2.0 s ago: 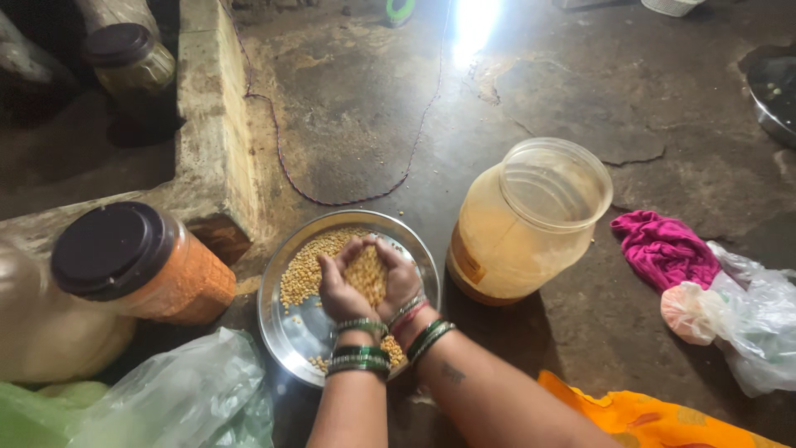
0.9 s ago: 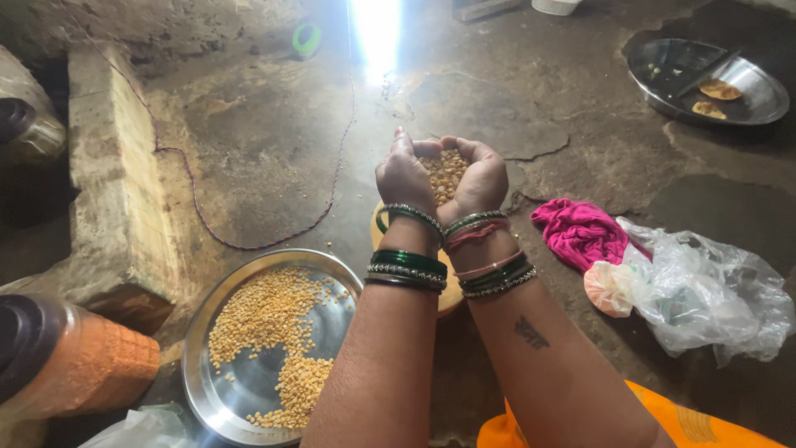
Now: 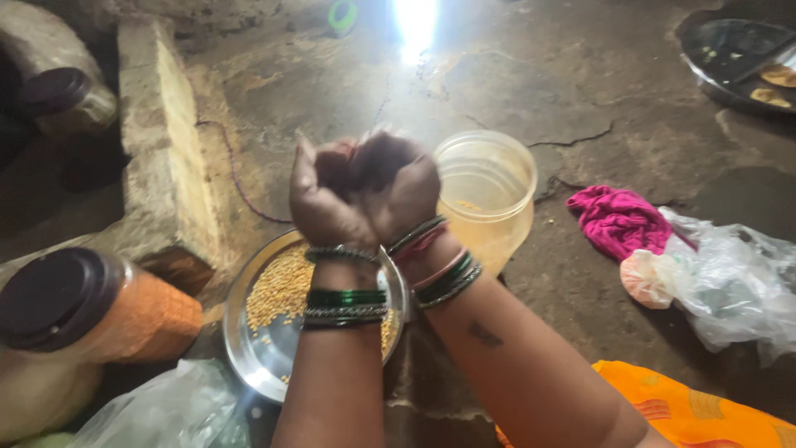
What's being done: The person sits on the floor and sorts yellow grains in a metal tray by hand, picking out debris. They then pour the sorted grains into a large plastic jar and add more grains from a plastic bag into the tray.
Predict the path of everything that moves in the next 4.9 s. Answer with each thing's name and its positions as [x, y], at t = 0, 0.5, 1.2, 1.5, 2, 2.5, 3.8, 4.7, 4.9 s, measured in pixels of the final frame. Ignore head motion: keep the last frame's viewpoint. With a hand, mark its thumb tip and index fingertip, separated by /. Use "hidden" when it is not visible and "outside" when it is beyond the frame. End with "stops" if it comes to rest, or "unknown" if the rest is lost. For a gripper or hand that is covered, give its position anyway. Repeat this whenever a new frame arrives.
yellow grains: [284, 289] [284, 289] [277, 295] [290, 289] [302, 322] [311, 329] [475, 141] [281, 298] [281, 298]
left hand: [295, 150]/[332, 156] [278, 310]/[284, 303] [290, 311]/[266, 295] [293, 296]/[259, 283] [304, 307]/[292, 291] [266, 328]/[296, 298] [417, 96]/[464, 98] [358, 104]/[391, 99] [291, 196]/[319, 193]
right hand: [387, 134]/[378, 148] [315, 318]/[302, 318] [320, 286]/[306, 273] [327, 265]/[330, 240] [304, 301]/[299, 291] [323, 296]/[307, 296] [509, 102]/[500, 93] [443, 93]/[434, 112] [346, 185]/[341, 201]

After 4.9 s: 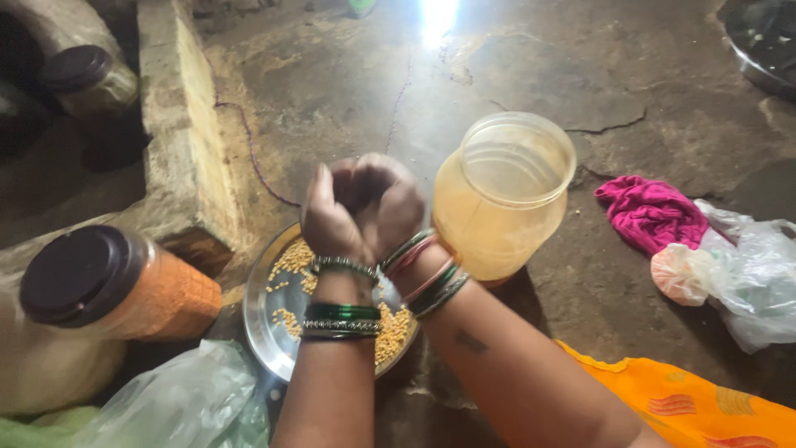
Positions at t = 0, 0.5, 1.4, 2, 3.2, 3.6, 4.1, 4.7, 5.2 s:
round steel tray: [326, 301] [326, 301] [326, 301] [326, 301] [326, 301] [326, 301] [326, 301] [328, 299] [328, 261]
yellow grains: [298, 274] [298, 274] [315, 281] [340, 293] [585, 114] [395, 319] [395, 319] [395, 319] [306, 316]
left hand: [318, 174]/[346, 172] [307, 294]/[305, 290] [333, 285]/[311, 265] [323, 260]/[328, 250] [485, 65]/[523, 75] [478, 60]/[508, 70] [310, 159]/[344, 162] [292, 319]/[250, 316] [275, 293]/[231, 297]
right hand: [375, 164]/[371, 180] [359, 363]/[349, 375] [337, 275]/[332, 253] [344, 261]/[325, 259] [554, 85]/[535, 78] [546, 91]/[528, 88] [381, 175]/[370, 184] [403, 269]/[412, 240] [411, 228]/[411, 216]

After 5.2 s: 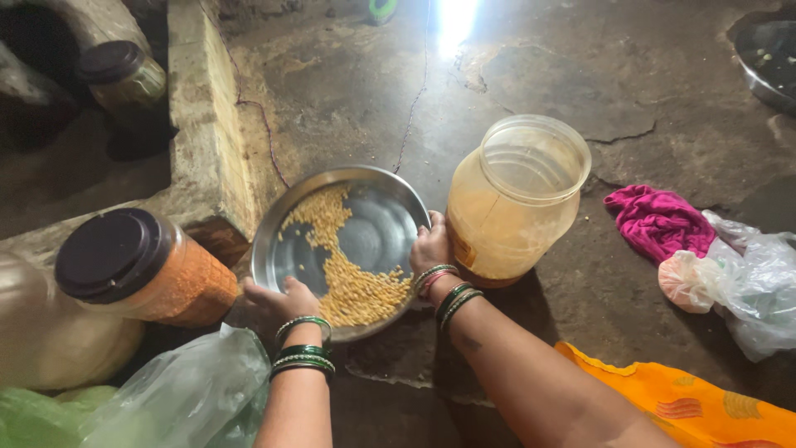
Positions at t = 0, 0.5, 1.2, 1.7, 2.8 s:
round steel tray: [342, 253] [326, 175] [333, 94] [392, 0] outside
yellow grains: [348, 276] [366, 177] [478, 93] [503, 57] [605, 77]
left hand: [288, 282]/[246, 284] [272, 236]/[289, 246] [272, 174]/[289, 189] [326, 104]/[337, 124] [444, 69]/[444, 88]
right hand: [422, 224]/[423, 213] [425, 188]/[431, 177] [446, 130]/[444, 126] [517, 59]/[507, 57] [655, 67]/[617, 87]

